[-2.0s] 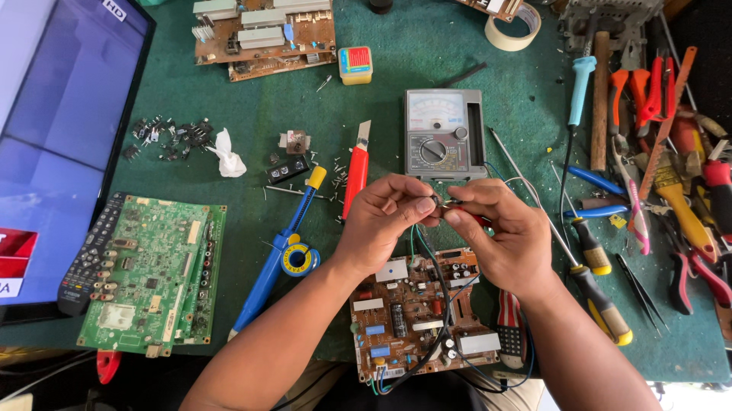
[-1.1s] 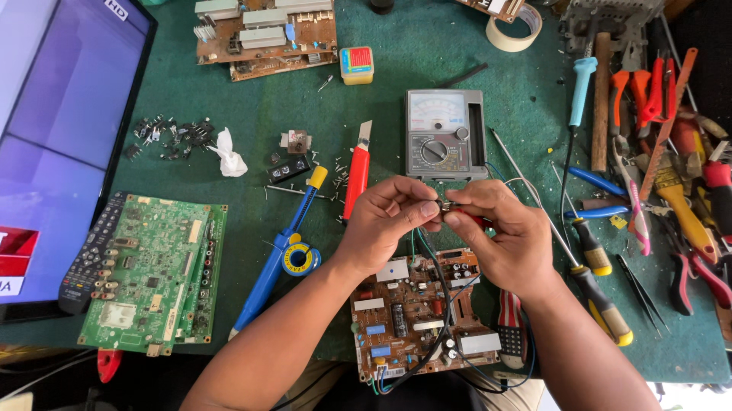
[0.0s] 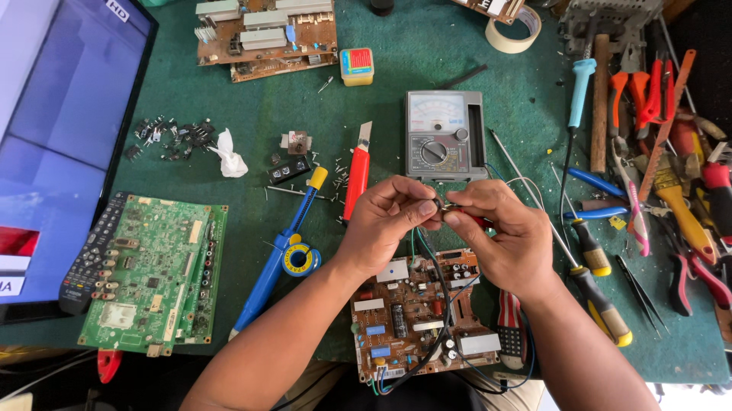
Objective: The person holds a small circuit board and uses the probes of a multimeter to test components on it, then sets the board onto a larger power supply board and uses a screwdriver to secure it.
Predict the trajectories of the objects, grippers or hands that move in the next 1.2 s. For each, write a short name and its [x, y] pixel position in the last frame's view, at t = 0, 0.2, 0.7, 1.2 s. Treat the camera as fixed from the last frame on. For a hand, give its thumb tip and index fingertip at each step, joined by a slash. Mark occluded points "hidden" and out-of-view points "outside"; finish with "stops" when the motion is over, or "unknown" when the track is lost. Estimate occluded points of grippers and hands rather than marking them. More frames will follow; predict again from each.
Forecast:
red and black multimeter probes: [471, 213] [472, 213] [472, 190] [506, 163]
small black transistor: [438, 204] [437, 204] [420, 184] [292, 135]
left hand: [431, 206]/[429, 194] [429, 206]/[428, 195] [412, 191]/[410, 178] [303, 142]/[307, 127]
right hand: [453, 215]/[456, 196] [453, 216]/[456, 197] [464, 199]/[473, 180] [488, 171]/[495, 171]

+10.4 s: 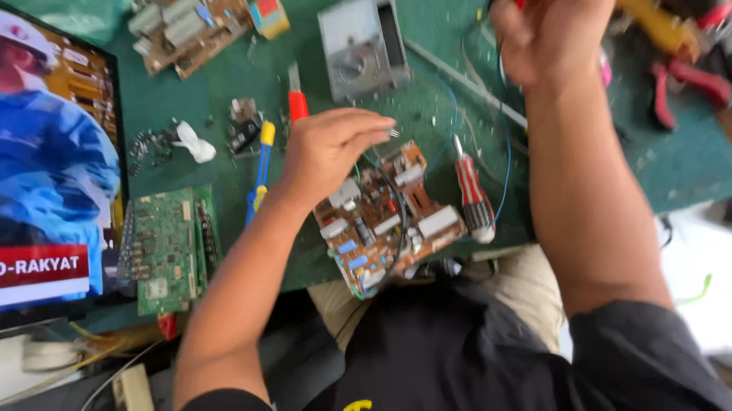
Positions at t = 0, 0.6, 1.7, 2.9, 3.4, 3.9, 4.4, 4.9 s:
red and black multimeter probes: hidden [372, 72] [364, 89] [360, 103] stops
small black transistor: [389, 131] [336, 102] [324, 96] [340, 105] [343, 106] [343, 108] [337, 102] [343, 106]
left hand: [386, 138]/[392, 131] [342, 106]/[336, 93] [321, 108]/[320, 88] [335, 113]/[337, 97] [336, 114]/[340, 98] [336, 114]/[340, 98] [328, 104]/[340, 97] [335, 104]/[346, 101]

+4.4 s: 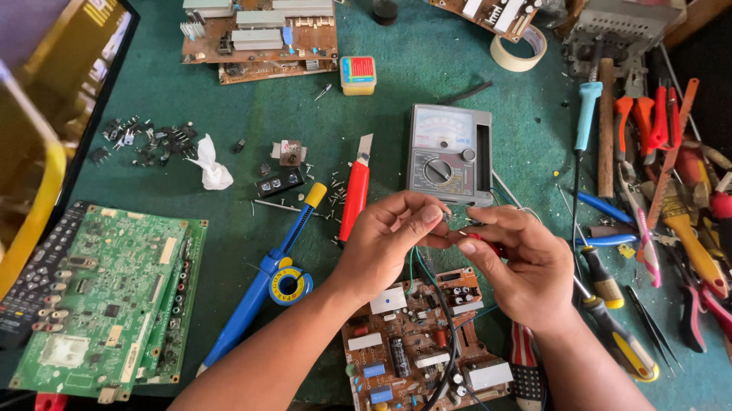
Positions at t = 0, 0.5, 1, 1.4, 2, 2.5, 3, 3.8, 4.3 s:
small black transistor: [445, 215] [449, 221] [452, 227] [453, 228] [450, 222] stops
left hand: [437, 214]/[446, 208] [443, 217]/[451, 215] [446, 220]/[451, 220] [445, 222]/[452, 221] [444, 217]/[450, 215] [449, 221]/[452, 206] stops

